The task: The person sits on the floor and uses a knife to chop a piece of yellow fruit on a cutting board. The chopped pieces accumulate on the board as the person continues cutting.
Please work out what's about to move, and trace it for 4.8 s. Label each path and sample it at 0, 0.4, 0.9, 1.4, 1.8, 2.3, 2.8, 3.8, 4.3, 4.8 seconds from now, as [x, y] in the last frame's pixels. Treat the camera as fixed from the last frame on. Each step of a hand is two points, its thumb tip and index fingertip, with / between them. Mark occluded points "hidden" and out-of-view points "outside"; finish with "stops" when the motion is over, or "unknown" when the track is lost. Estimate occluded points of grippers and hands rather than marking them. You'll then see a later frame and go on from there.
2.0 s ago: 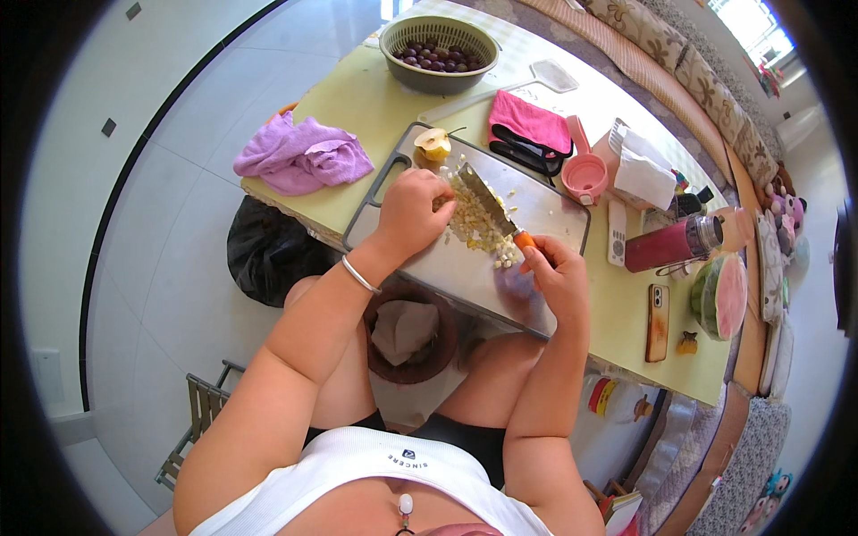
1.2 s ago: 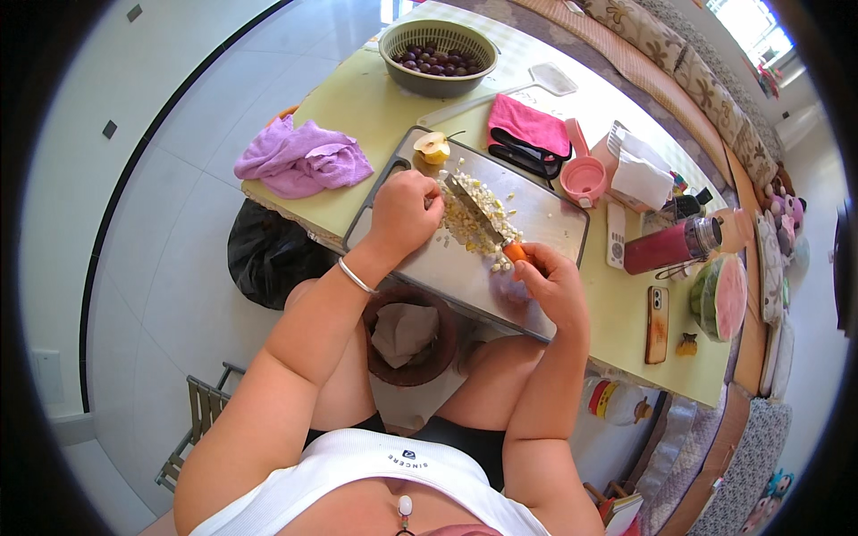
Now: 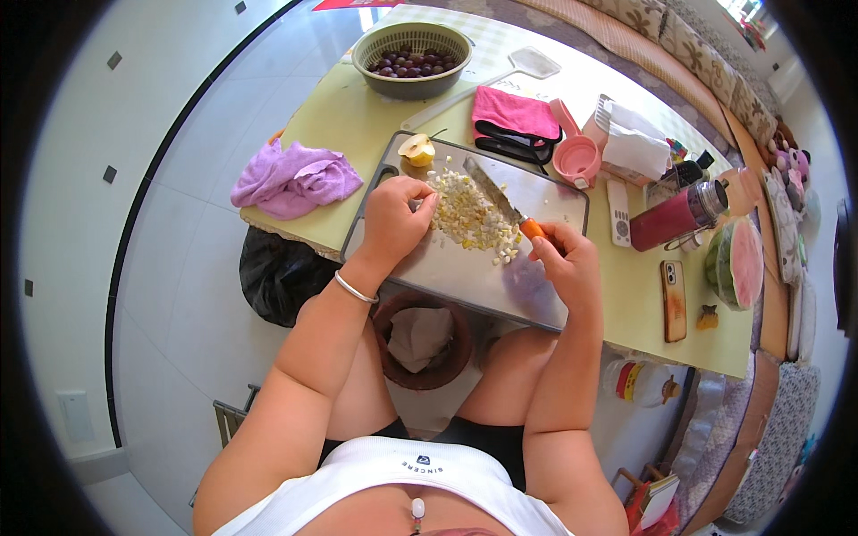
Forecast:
cleaver with orange handle: [503, 201] [505, 196] [504, 197] [508, 198] [511, 192] [495, 196] [487, 210] [476, 218] [569, 192] [527, 204]
left hand: [431, 196]/[428, 193] [437, 199]/[432, 199] [437, 200]/[433, 199] [437, 200]/[433, 198] [439, 201]/[435, 199] [438, 201]/[434, 198] [438, 201]/[434, 198] [417, 178]/[417, 177] stops
right hand: [536, 239]/[533, 227] [537, 238]/[533, 228] [539, 239]/[534, 229] [541, 237]/[536, 228] [542, 237]/[537, 226] [533, 242]/[528, 229] [525, 249]/[519, 238] [525, 255]/[518, 244] [586, 231]/[585, 223] [558, 242]/[555, 228]

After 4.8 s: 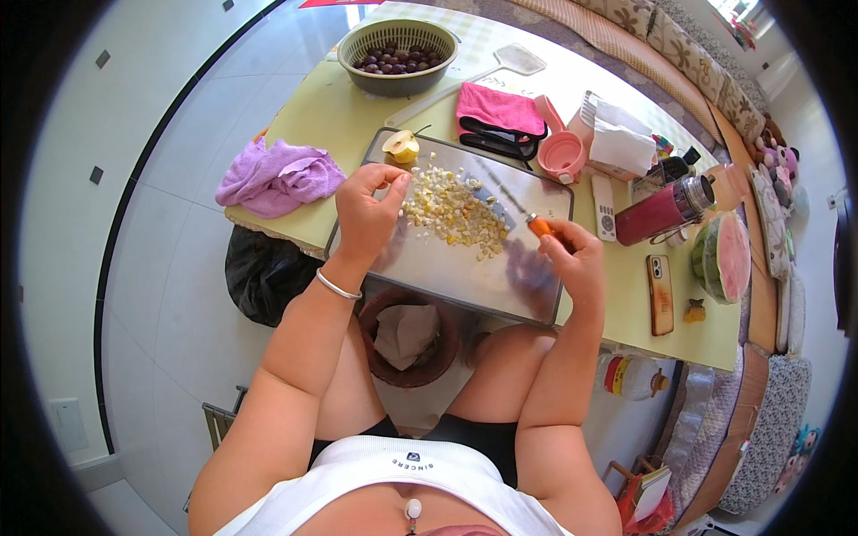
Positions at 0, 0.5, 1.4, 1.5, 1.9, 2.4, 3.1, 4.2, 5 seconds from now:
cleaver with orange handle: [512, 200] [498, 189] [482, 204] [495, 186] [489, 185] [493, 177] [493, 179] [471, 228] [554, 194]
left hand: [404, 178]/[402, 177] [407, 179]/[406, 179] [402, 179]/[403, 176] [406, 180]/[405, 170] [464, 213]/[453, 153] [478, 243]/[486, 199] [467, 239]/[480, 206] [488, 276]/[490, 215] [422, 206]/[430, 196]
right hand: [543, 237]/[541, 223] [526, 228]/[525, 210] [523, 230]/[515, 215] [536, 227]/[525, 216] [543, 223]/[523, 217] [543, 219]/[525, 213] [541, 221]/[524, 215] [510, 257]/[503, 229] [584, 238]/[584, 224]

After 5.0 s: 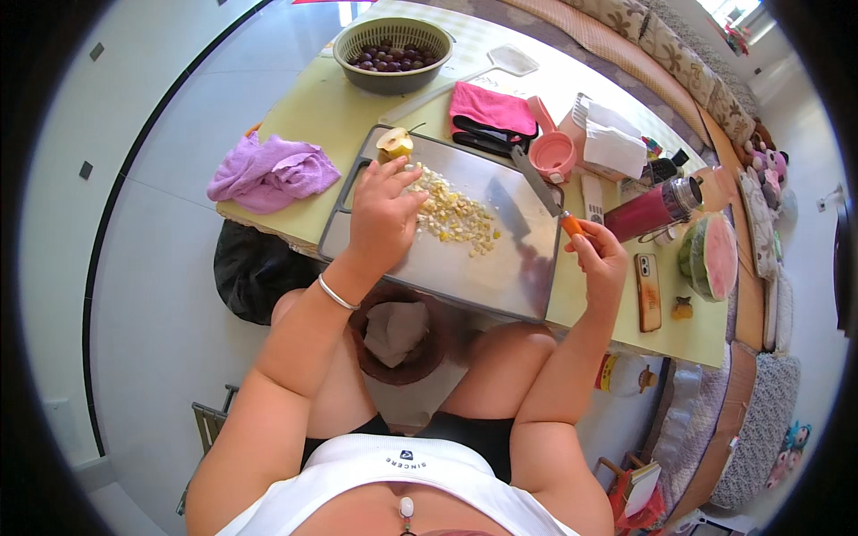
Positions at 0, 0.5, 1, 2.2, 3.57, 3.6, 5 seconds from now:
cleaver with orange handle: [546, 193] [553, 201] [522, 231] [464, 211] [476, 216] [478, 216] [435, 214]
left hand: [416, 203]/[425, 193] [437, 202]/[436, 195] [429, 193]/[426, 188] [411, 203]/[412, 187] [408, 199]/[407, 194] [408, 199]/[408, 194] [398, 191]/[399, 188]
right hand: [575, 236]/[575, 222] [583, 243]/[584, 230] [529, 275]/[537, 254] [477, 255]/[479, 235] [488, 264]/[489, 246] [487, 263]/[488, 246] [457, 263]/[456, 245]

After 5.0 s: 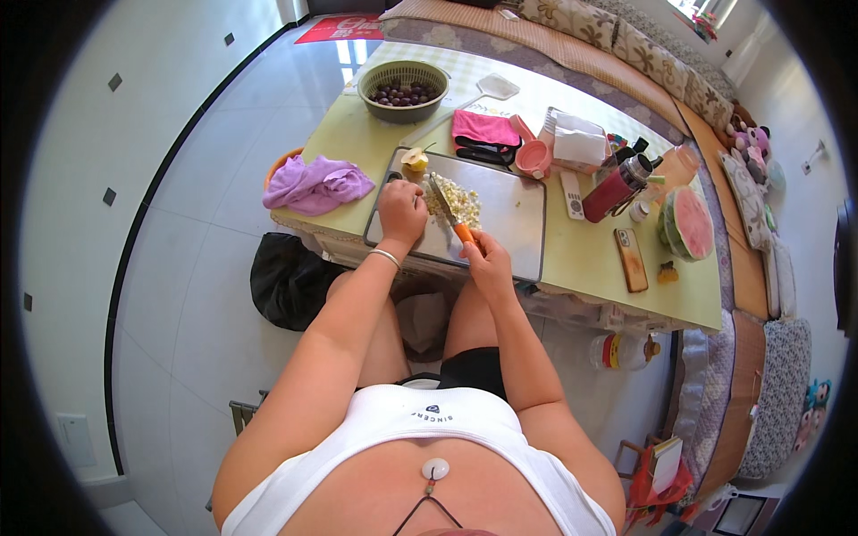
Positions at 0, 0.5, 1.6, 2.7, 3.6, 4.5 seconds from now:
cleaver with orange handle: [448, 209] [445, 211] [466, 210] [453, 214] [475, 211] [491, 209]
right hand: [467, 244]/[465, 232] [466, 242]/[464, 232] [481, 249]/[480, 236] [473, 249]/[471, 235] [490, 246]/[487, 238] [501, 249]/[501, 237]

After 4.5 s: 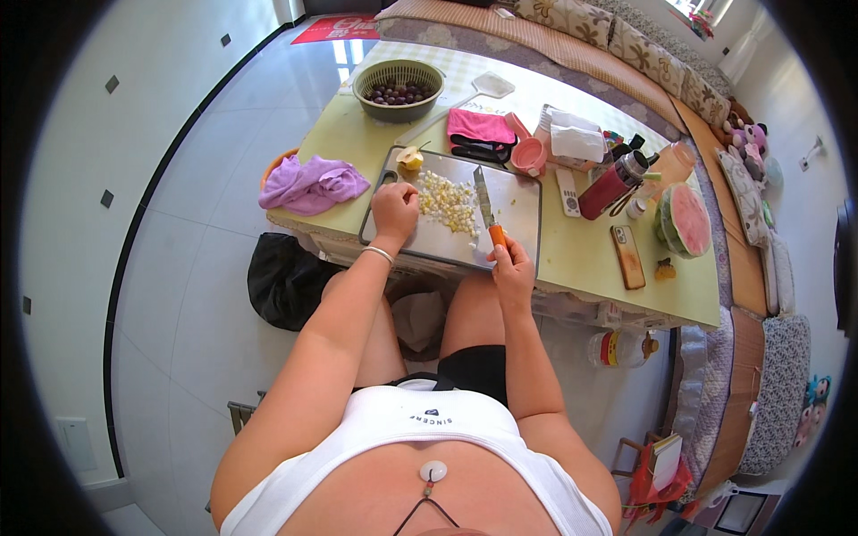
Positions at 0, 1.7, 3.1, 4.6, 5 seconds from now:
cleaver with orange handle: [487, 206] [485, 214] [526, 216] [513, 214] [493, 213]
right hand: [497, 246]/[497, 234] [494, 254]/[494, 243] [529, 256]/[529, 245] [515, 253]/[517, 243] [502, 254]/[502, 242]

